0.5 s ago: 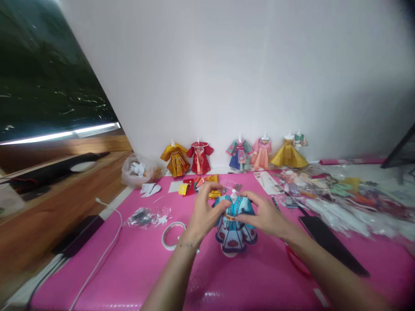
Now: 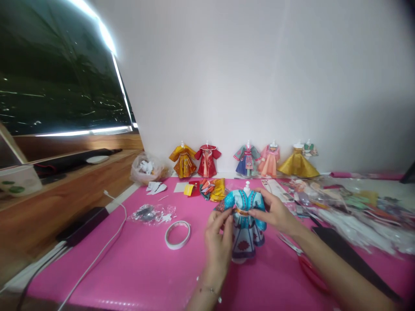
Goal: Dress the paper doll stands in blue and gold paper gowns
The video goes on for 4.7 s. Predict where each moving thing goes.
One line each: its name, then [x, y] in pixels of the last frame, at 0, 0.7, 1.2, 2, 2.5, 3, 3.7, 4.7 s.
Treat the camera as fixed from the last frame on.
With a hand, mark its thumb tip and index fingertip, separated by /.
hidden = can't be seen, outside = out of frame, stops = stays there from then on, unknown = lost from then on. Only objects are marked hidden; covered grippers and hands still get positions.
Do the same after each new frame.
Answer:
doll stand in a blue gown with gold sash: [245, 222] outside outside outside outside outside [266, 289] [242, 227]
left hand: [230, 217]/[235, 209] outside [246, 305]/outside [251, 305]/outside [246, 294]/[242, 300] [251, 294]/[243, 298] [237, 261]/[236, 261] [253, 213]/[241, 198]
right hand: [248, 210]/[246, 194] [262, 300]/[249, 275] [262, 299]/[248, 274] [261, 296]/[252, 275] [260, 293]/[250, 271] [260, 300]/[247, 261] [267, 263]/[261, 237] [257, 226]/[250, 200]

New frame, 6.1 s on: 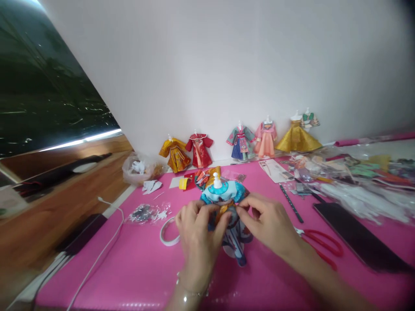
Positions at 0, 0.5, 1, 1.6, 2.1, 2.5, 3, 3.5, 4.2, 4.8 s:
doll stand in a blue gown with gold sash: [226, 218] [225, 218] [226, 218] [227, 221] [227, 219] [227, 217] [222, 217] [222, 218] [231, 202] [233, 203]
left hand: [224, 212]/[219, 210] [215, 211]/[218, 219] [213, 212]/[216, 221] [220, 212]/[222, 219] [225, 212]/[226, 218] [222, 225]/[224, 228] [226, 249]/[229, 252] [218, 269]/[221, 267] [208, 244]/[210, 244] [224, 185]/[220, 172]
right hand: [241, 208]/[240, 214] [245, 204]/[242, 210] [245, 203]/[245, 211] [237, 224]/[239, 233] [232, 231]/[235, 244] [240, 240]/[248, 258] [221, 177]/[212, 166] [218, 175]/[214, 178] [225, 164]/[230, 165] [240, 193]/[232, 160]

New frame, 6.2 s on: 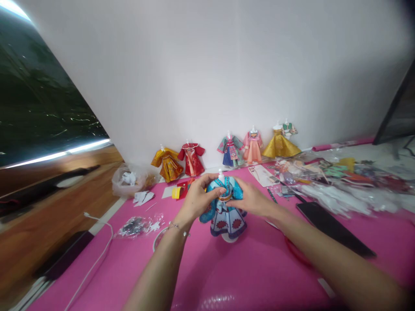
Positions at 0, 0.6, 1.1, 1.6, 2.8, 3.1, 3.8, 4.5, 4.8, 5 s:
left hand: [226, 190]/[222, 180] [226, 186]/[224, 181] [225, 192]/[222, 179] [224, 193]/[220, 181] [197, 205]/[196, 202] [192, 215]/[196, 224] [211, 221]/[210, 222] [203, 216]/[203, 219] [198, 210]/[200, 218] [198, 211]/[201, 218]
right hand: [225, 204]/[222, 182] [226, 205]/[222, 182] [229, 192]/[221, 177] [229, 183]/[222, 178] [246, 190]/[244, 194] [244, 201]/[243, 196] [254, 203]/[254, 205] [237, 194]/[244, 189] [239, 192]/[244, 189] [239, 194]/[245, 193]

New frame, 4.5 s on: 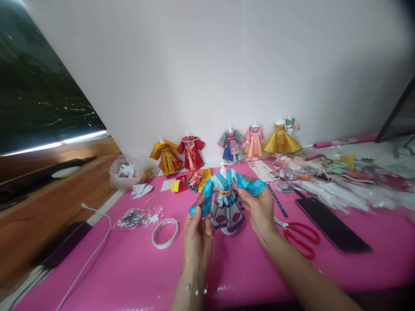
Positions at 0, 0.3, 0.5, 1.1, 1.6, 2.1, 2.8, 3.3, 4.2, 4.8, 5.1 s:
left hand: [204, 208]/[204, 212] [199, 203]/[201, 210] [199, 203]/[202, 210] [202, 201]/[205, 205] [198, 212]/[197, 216] [247, 201]/[237, 187] [250, 199]/[238, 186] [247, 200]/[241, 189] [232, 218]/[233, 208] [212, 214]/[209, 215] [198, 208]/[197, 214]
right hand: [238, 187]/[245, 182] [240, 186]/[246, 183] [240, 188]/[246, 187] [239, 185]/[246, 187] [241, 186]/[248, 190] [246, 189]/[253, 204] [248, 190]/[248, 188] [250, 193]/[256, 208] [256, 208]/[255, 205] [230, 221]/[227, 217] [230, 227]/[225, 229]

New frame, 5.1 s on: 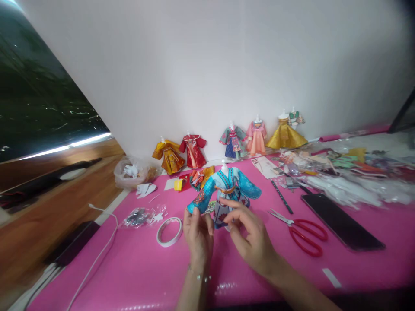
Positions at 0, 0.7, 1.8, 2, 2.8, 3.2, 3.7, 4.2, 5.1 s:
left hand: [199, 207]/[199, 212] [201, 202]/[205, 207] [202, 203]/[202, 209] [202, 204]/[202, 209] [203, 205]/[203, 210] [204, 204]/[203, 209] [204, 207]/[202, 213] [206, 204]/[204, 210] [214, 169]/[211, 169]
right hand: [232, 226]/[227, 227] [226, 225]/[224, 226] [222, 228]/[222, 225] [220, 224]/[221, 219] [220, 222]/[223, 218] [222, 223]/[225, 218] [249, 239]/[256, 237] [257, 193]/[259, 202] [255, 226]/[259, 240]

